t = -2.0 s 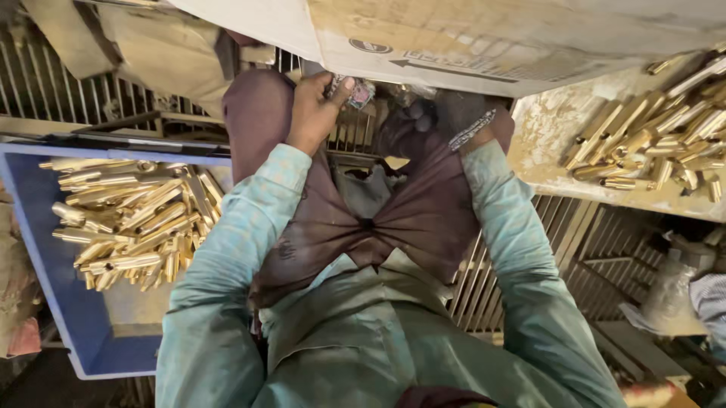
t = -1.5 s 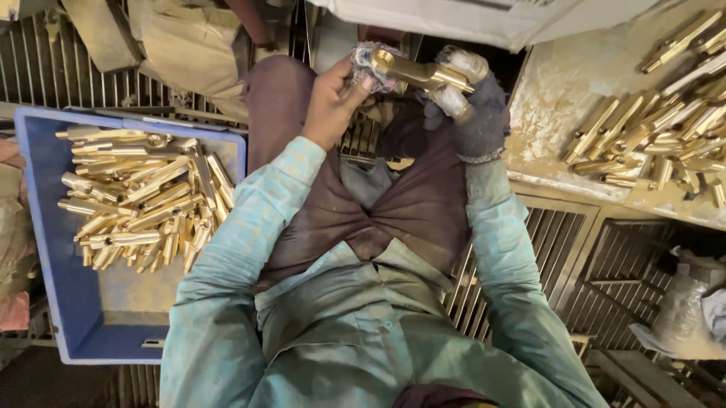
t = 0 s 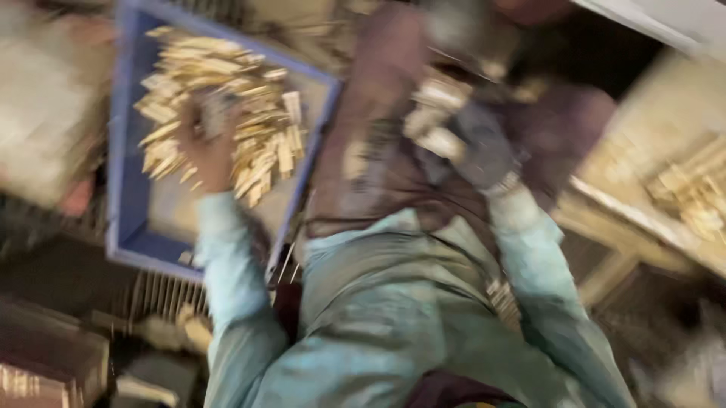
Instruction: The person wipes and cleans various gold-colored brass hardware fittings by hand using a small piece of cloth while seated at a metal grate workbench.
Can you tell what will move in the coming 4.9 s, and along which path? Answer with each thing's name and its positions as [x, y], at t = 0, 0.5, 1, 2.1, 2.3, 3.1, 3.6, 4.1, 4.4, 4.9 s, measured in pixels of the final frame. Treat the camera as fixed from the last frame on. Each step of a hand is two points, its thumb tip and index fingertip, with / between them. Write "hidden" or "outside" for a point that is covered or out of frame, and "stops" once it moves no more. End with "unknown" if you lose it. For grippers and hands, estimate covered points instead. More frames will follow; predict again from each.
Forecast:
small patterned cloth: [213, 113] [212, 96] [357, 53] [467, 33] [459, 30] [469, 33] [492, 61] [460, 20] [448, 25] [445, 13]
brass handle fitting: hidden hidden hidden [467, 54] [460, 48] [472, 55] [504, 94] [463, 42] [455, 43] [462, 26]
left hand: [234, 111]/[190, 97] [226, 105]/[194, 100] [348, 53]/[344, 66] [464, 30]/[462, 38] [457, 27]/[458, 33] [451, 32]/[462, 28] [482, 84]/[485, 42] [460, 26]/[462, 21] [451, 25]/[455, 24] [441, 14]/[438, 17]
right hand: [434, 129]/[426, 97] [667, 111]/[690, 118] [666, 121]/[700, 104] [443, 88]/[443, 77] [438, 76]/[438, 75] [467, 81]/[458, 75] [471, 133]/[493, 80] [438, 73]/[438, 56] [440, 59]/[434, 55] outside/[456, 14]

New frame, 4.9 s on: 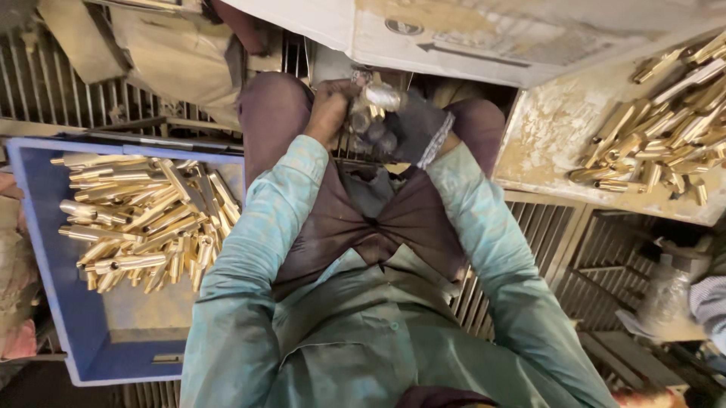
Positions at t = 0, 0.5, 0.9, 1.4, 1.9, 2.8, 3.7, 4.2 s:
small patterned cloth: [361, 82] [356, 149] [362, 81] hidden hidden [342, 58] [354, 131] [359, 83]
brass handle fitting: [375, 100] [391, 165] [397, 113] [385, 87] [385, 87] [394, 87] [412, 141] [400, 77]
left hand: [357, 84]/[356, 85] [369, 158]/[363, 137] [365, 100]/[362, 75] [339, 60]/[325, 46] [338, 59]/[324, 49] [359, 54]/[352, 45] [361, 157]/[345, 114] [357, 84]/[359, 85]
right hand: [376, 89]/[363, 100] [396, 214]/[405, 160] [418, 152]/[406, 115] [394, 98]/[391, 98] [394, 94]/[394, 101] [405, 107]/[394, 95] [440, 168]/[445, 135] [430, 86]/[422, 88]

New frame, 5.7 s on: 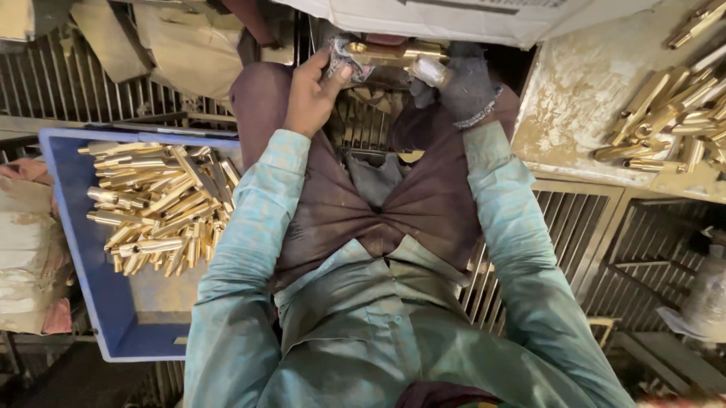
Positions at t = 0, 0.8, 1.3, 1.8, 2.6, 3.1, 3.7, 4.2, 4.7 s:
small patterned cloth: [346, 61] [350, 71] [350, 63] [349, 72] [356, 76] [365, 96] [359, 66] [358, 68] [366, 70]
brass handle fitting: [395, 52] [392, 60] [415, 84] [375, 52] [390, 70] [411, 157] [393, 51] [391, 46] [395, 58]
left hand: [350, 70]/[348, 50] [350, 61]/[353, 67] [354, 81]/[345, 48] [348, 64]/[347, 73] [356, 67]/[356, 66] [360, 123]/[355, 82] [357, 62]/[361, 59] [357, 61]/[359, 59] [362, 70]/[369, 62]
right hand: [425, 72]/[426, 61] [429, 74]/[432, 75] [423, 83]/[445, 52] [424, 57]/[426, 41] [425, 65]/[434, 43] [434, 145]/[456, 107] [446, 77]/[449, 61] [439, 79]/[441, 60] [445, 87]/[444, 75]

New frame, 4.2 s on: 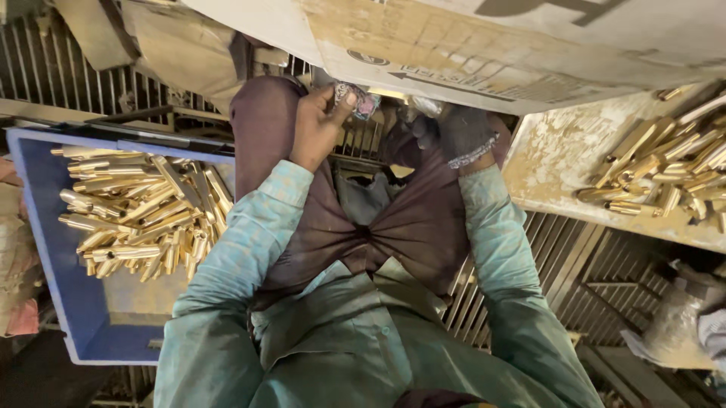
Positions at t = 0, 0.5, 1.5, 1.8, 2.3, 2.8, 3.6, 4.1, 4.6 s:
small patterned cloth: [356, 102] [364, 105] [240, 181] [112, 247] [105, 211] [179, 155] [381, 222] [335, 210] [386, 129]
brass handle fitting: [392, 96] [403, 91] [330, 142] hidden hidden hidden hidden [133, 251] [133, 251]
brass handle fitting: hidden hidden hidden hidden hidden hidden [529, 222] [372, 261] [391, 157]
left hand: [355, 97]/[358, 92] [360, 105]/[367, 96] [259, 198]/[238, 162] [136, 246]/[106, 233] [127, 216]/[102, 211] [196, 164]/[160, 151] [363, 226]/[369, 215] [332, 226]/[339, 196] [378, 142]/[380, 115]
right hand: [436, 108]/[439, 90] [442, 122]/[441, 110] [337, 233]/[328, 193] [337, 216]/[328, 181] [602, 137]/[629, 141] [619, 138]/[652, 130] [524, 230]/[565, 203] [393, 314]/[373, 270] [376, 203]/[376, 169]

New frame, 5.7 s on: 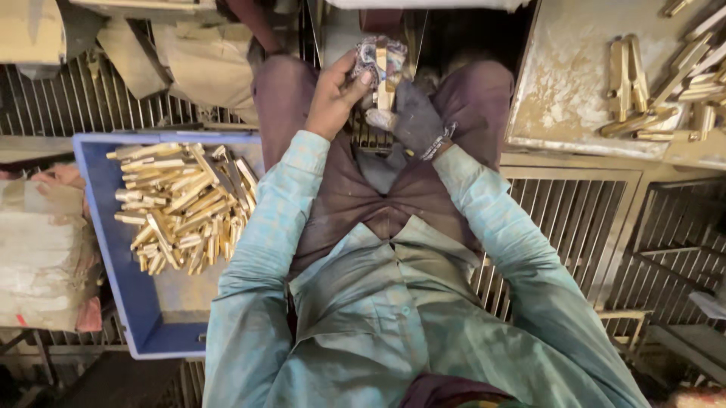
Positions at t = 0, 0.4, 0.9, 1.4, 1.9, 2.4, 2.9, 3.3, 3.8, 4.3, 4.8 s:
small patterned cloth: [377, 61] [378, 61] [361, 57] [365, 63] [369, 105] [369, 55] [364, 57] [350, 56] [344, 102] [328, 16] [332, 34]
brass handle fitting: [382, 82] [378, 79] [371, 70] [366, 85] [398, 122] [370, 69] [369, 68] [354, 66] [382, 112] [371, 42] [373, 56]
left hand: [370, 80]/[371, 57] [368, 66]/[373, 55] [360, 59]/[365, 65] [349, 68]/[360, 63] [371, 125]/[361, 95] [362, 58]/[369, 49] [361, 60]/[369, 65] [346, 65]/[357, 64] [352, 116]/[346, 96] [341, 14]/[340, 4] [330, 29]/[312, 14]
right hand: [369, 120]/[378, 90] [361, 120]/[365, 98] [357, 77]/[348, 83] [355, 118]/[347, 110] [383, 166]/[391, 123] [356, 109]/[362, 83] [359, 78]/[347, 81] [344, 71]/[334, 82] [388, 145]/[405, 106] [377, 53]/[371, 39] [379, 46]/[374, 51]

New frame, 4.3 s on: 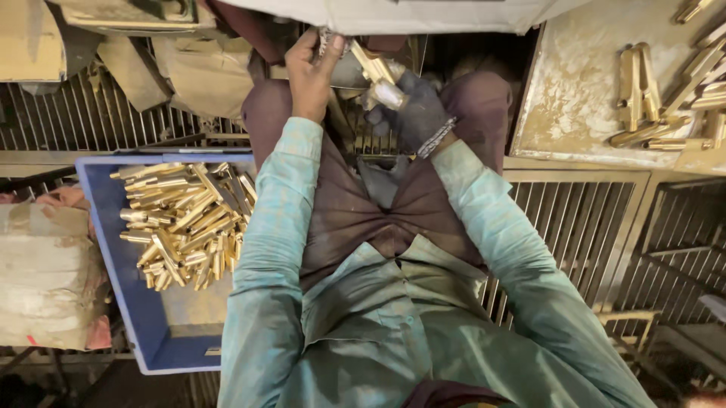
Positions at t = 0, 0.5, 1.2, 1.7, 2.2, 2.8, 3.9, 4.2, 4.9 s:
small patterned cloth: [327, 43] [331, 63] [338, 94] [351, 73] [365, 80] [350, 91] [345, 80] stops
brass handle fitting: [371, 68] [375, 76] [383, 100] [396, 63] [399, 75] [403, 90] [379, 69] [387, 74] [390, 68]
left hand: [340, 41]/[338, 30] [330, 48]/[312, 33] [345, 113]/[332, 76] [349, 82]/[348, 64] [355, 69]/[355, 66] [352, 111]/[342, 81] [342, 70]/[342, 70] [347, 85]/[345, 72] [345, 84]/[344, 71]
right hand: [378, 84]/[372, 65] [380, 72]/[375, 76] [406, 126]/[412, 86] [427, 66]/[422, 66] [440, 82]/[443, 74] [422, 107]/[436, 69] [434, 78]/[436, 68] [417, 79]/[416, 63] [429, 77]/[437, 71]

